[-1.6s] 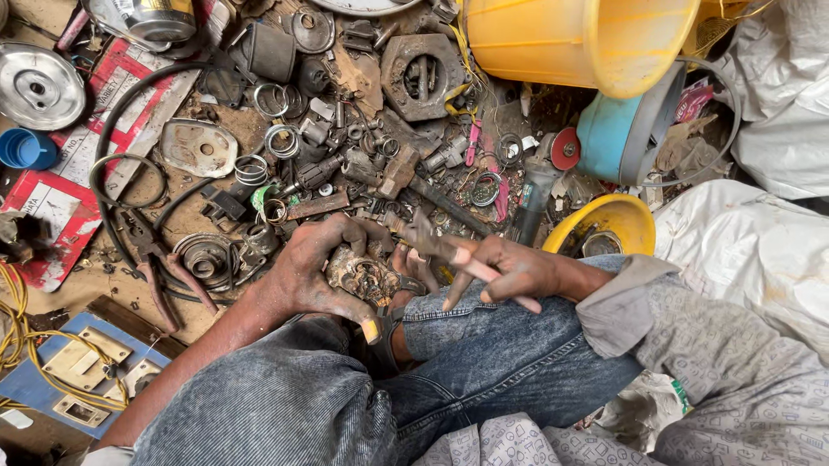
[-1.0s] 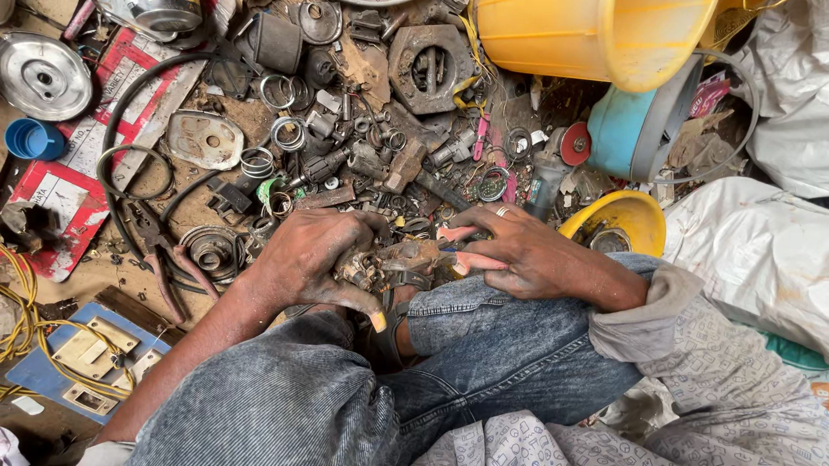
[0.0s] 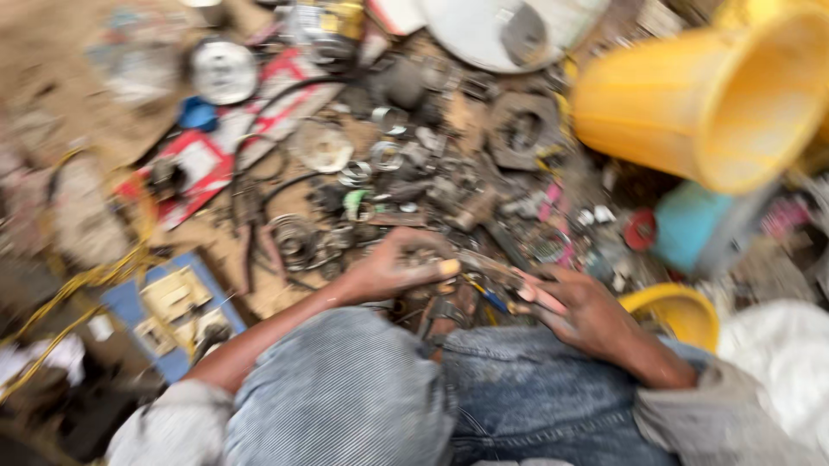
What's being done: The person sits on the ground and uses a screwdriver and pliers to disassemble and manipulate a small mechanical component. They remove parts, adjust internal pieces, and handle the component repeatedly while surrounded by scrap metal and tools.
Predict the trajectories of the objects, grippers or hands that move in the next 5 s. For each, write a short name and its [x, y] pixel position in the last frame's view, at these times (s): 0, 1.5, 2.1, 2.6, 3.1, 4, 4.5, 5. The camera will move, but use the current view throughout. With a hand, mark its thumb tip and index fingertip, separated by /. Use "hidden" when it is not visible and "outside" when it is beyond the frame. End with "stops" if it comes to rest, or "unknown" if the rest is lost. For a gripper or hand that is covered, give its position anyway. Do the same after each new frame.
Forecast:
pink-handled pliers: [521, 285] [535, 258] [525, 229] [562, 225] [567, 212] [538, 241] [526, 269] [500, 307]
small corroded metal carburetor body: [422, 259] [415, 210] [489, 227] [510, 225] [522, 219] [467, 245] [431, 240] [436, 243]
left hand: [449, 273]/[453, 262] [386, 208]/[395, 191] [412, 187]/[484, 203] [427, 207]/[464, 205] [218, 195]/[225, 201] [472, 292]/[486, 217] [462, 264]/[445, 200] [439, 261]/[443, 202]
right hand: [527, 308]/[517, 289] [513, 300]/[516, 260] [483, 273]/[495, 239] [529, 263]/[527, 248] [531, 254]/[531, 232] [489, 287]/[501, 256] [526, 313]/[511, 278] [505, 340]/[487, 312]

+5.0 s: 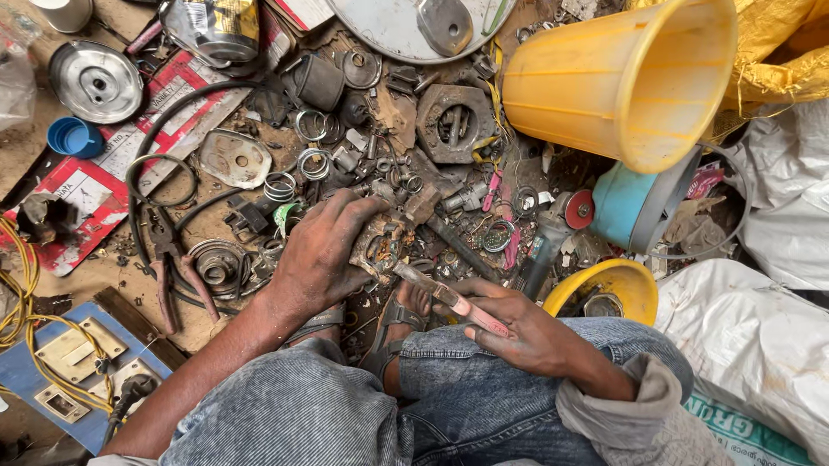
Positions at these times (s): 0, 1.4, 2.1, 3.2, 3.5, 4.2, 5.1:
pink-handled pliers: [453, 300] [467, 274] [435, 275] [463, 271] [449, 293] [453, 287] [448, 277]
small corroded metal carburetor body: [381, 246] [360, 258] [373, 245] [355, 261] [357, 277] [364, 265] [368, 271]
left hand: [386, 263]/[382, 203] [376, 271]/[355, 217] [374, 277]/[363, 209] [377, 284]/[352, 230] [376, 318]/[363, 250] [380, 310]/[372, 233] [365, 296]/[366, 234]
right hand: [462, 333]/[442, 307] [464, 306]/[461, 281] [435, 321]/[434, 294] [465, 306]/[451, 271] [457, 331]/[430, 312] [468, 306]/[467, 292] [470, 307]/[454, 292]

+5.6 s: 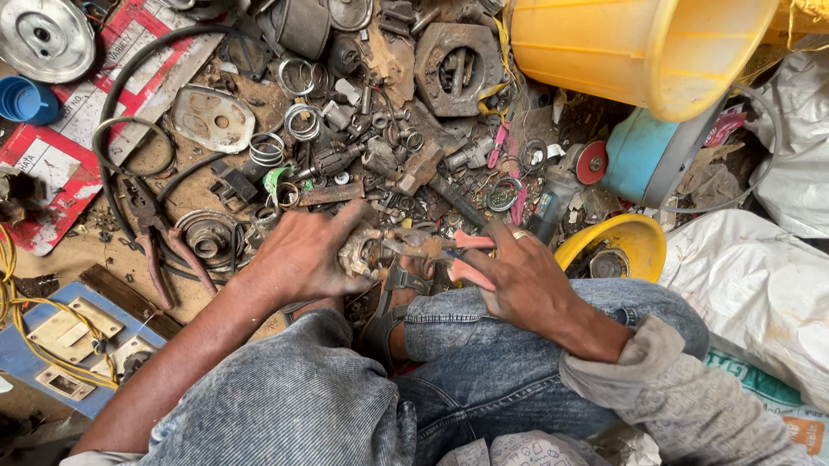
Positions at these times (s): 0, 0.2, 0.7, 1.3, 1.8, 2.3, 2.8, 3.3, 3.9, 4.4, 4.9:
pink-handled pliers: [449, 252] [461, 254] [481, 284] [509, 267] [560, 274] [600, 249] [564, 228] [555, 274] [571, 298] [563, 310] [573, 311]
small corroded metal carburetor body: [364, 252] [367, 260] [377, 306] [403, 225] [414, 246] [470, 207] [433, 180] [478, 250] [504, 268] [555, 300] [539, 292]
left hand: [372, 284]/[361, 219] [374, 298]/[374, 238] [364, 327]/[403, 296] [419, 290]/[405, 186] [443, 279]/[416, 212] [539, 210]/[437, 179] [467, 184]/[389, 190] [527, 325]/[453, 172] [486, 312]/[537, 225] [515, 279]/[632, 282] [500, 284]/[601, 270]
right hand: [477, 278]/[461, 256] [501, 279]/[484, 252] [501, 300]/[503, 266] [538, 301]/[539, 264] [571, 301]/[602, 270] [596, 282]/[617, 238] [570, 264]/[581, 234] [575, 310]/[565, 298] [583, 348]/[554, 330] [585, 361]/[550, 352] [593, 364]/[558, 352]

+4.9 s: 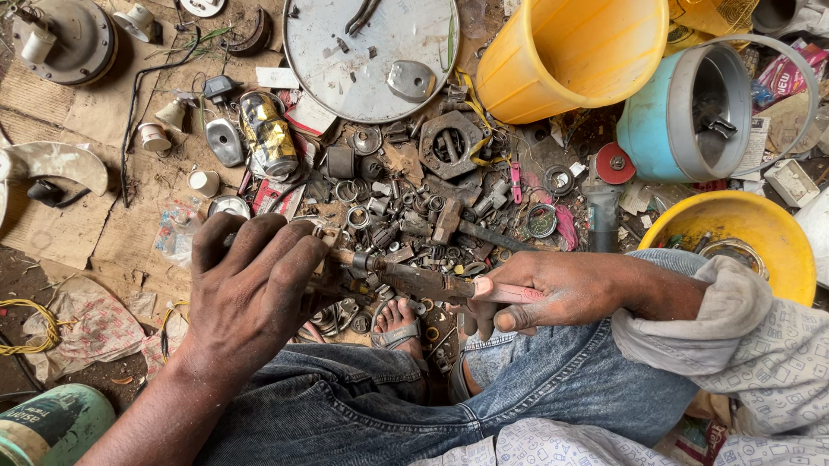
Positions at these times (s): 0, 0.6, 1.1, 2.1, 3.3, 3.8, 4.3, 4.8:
pink-handled pliers: [469, 289] [462, 289] [456, 262] [460, 267] [443, 272] [486, 206] [453, 232] [454, 221]
small corroded metal carburetor body: [321, 268] [338, 277] [331, 271] [318, 258] [325, 241] [354, 236] [356, 233] [365, 226]
left hand: [325, 275]/[317, 236] [327, 271]/[336, 238] [348, 306]/[324, 245] [348, 295]/[313, 218] [332, 238]/[321, 182] [374, 277]/[360, 197] [370, 262]/[343, 196] [385, 246]/[349, 177]
right hand: [498, 332]/[481, 333] [476, 325]/[476, 326] [468, 277]/[473, 254] [484, 305]/[471, 290] [464, 299]/[447, 272] [519, 217]/[524, 220] [458, 277]/[439, 237] [456, 259]/[442, 229]

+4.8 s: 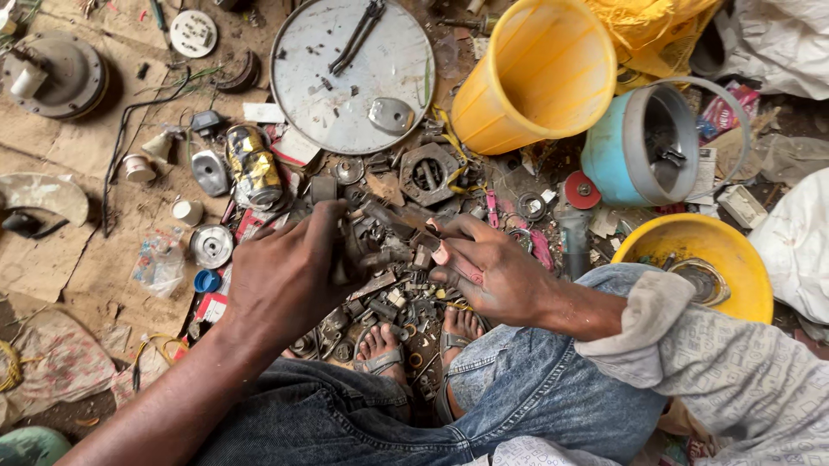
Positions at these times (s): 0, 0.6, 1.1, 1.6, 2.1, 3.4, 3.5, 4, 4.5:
pink-handled pliers: [434, 245] [446, 253] [436, 240] [444, 226] [453, 255] [443, 221] [445, 223] [442, 229] [451, 220]
small corroded metal carburetor body: [352, 251] [330, 291] [328, 232] [360, 235] [368, 316] [339, 237] [341, 236] [337, 246] [322, 245]
left hand: [370, 269]/[337, 206] [315, 325]/[378, 267] [307, 200]/[330, 208] [386, 289]/[364, 194] [355, 344]/[391, 305] [367, 278]/[345, 197] [368, 281]/[346, 197] [363, 280]/[348, 206] [329, 278]/[330, 213]
right hand: [437, 280]/[423, 253] [467, 277]/[469, 245] [453, 265]/[451, 250] [461, 257]/[467, 234] [467, 278]/[472, 230] [451, 248]/[456, 194] [452, 246]/[457, 194] [460, 255]/[468, 218] [486, 249]/[472, 235]

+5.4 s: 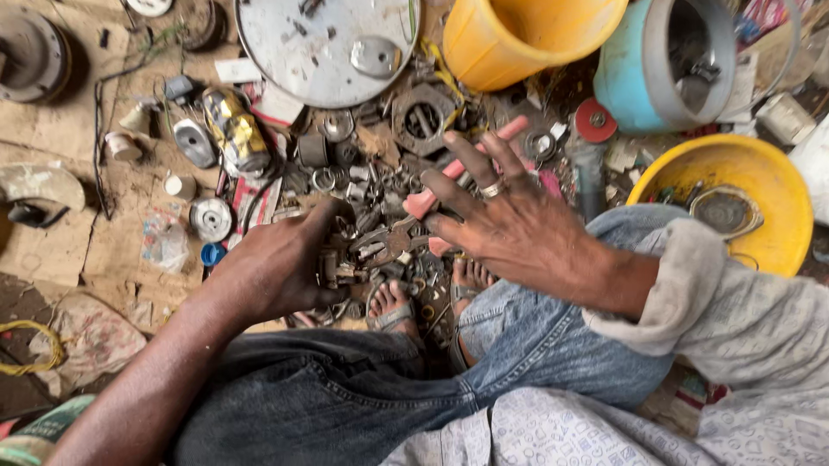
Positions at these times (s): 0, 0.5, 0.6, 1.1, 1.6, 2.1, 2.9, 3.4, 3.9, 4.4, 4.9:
pink-handled pliers: [427, 225] [432, 232] [438, 232] [426, 211] [417, 238] [440, 227] [456, 205] [437, 194] [438, 195] [438, 193] [396, 195]
small corroded metal carburetor body: [335, 263] [328, 272] [299, 232] [322, 263] [334, 281] [312, 264] [309, 203] [283, 229] [274, 220] [289, 215] [281, 198]
left hand: [354, 299]/[344, 212] [343, 308]/[348, 254] [326, 281]/[326, 210] [337, 306]/[350, 251] [338, 337]/[354, 268] [320, 312]/[347, 242] [332, 242]/[311, 167] [325, 269]/[270, 179] [315, 263]/[254, 173] [319, 230]/[260, 169] [289, 203]/[261, 163]
right hand: [467, 226]/[441, 212] [461, 199]/[480, 199] [464, 212]/[478, 201] [440, 232]/[450, 195] [452, 227]/[448, 223] [461, 232]/[455, 225] [479, 248]/[441, 222] [468, 231]/[450, 205] [464, 230]/[449, 201] [455, 231]/[440, 212] [413, 253]/[380, 203]

